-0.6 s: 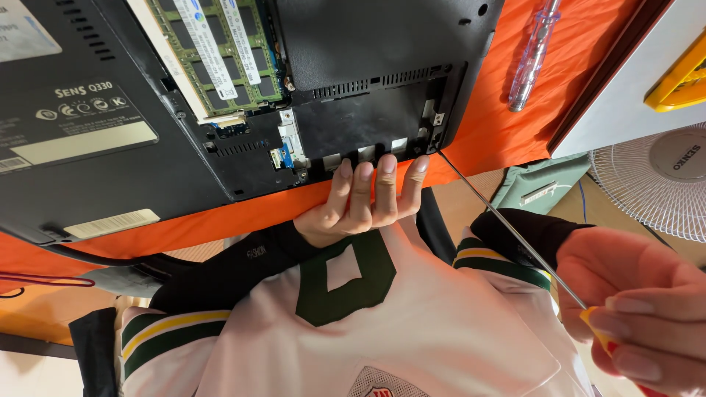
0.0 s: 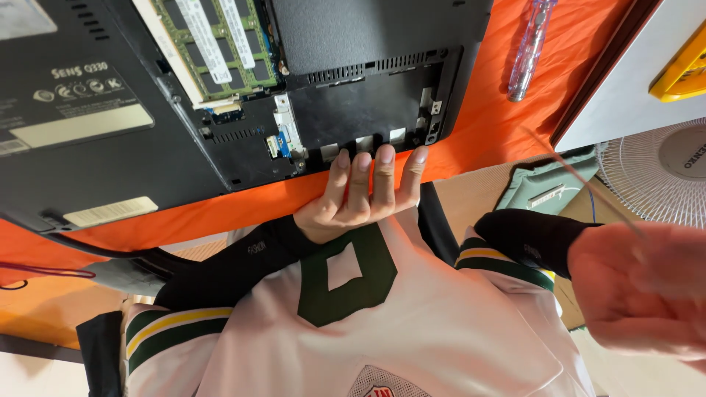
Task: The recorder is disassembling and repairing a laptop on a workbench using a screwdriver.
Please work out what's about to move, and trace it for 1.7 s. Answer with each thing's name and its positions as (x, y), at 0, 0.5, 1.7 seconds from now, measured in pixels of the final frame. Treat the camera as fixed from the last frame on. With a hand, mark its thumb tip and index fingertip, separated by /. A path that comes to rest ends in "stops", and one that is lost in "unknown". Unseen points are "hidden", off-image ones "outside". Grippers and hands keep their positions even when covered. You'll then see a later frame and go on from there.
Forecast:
long screwdriver with yellow and red handle: (623, 215) (516, 175) (651, 181)
left hand: (405, 157)/(414, 148) (405, 164)/(427, 151) (410, 185)/(443, 158)
right hand: (481, 231)/(506, 246) (468, 156)/(475, 145) (489, 199)/(508, 186)

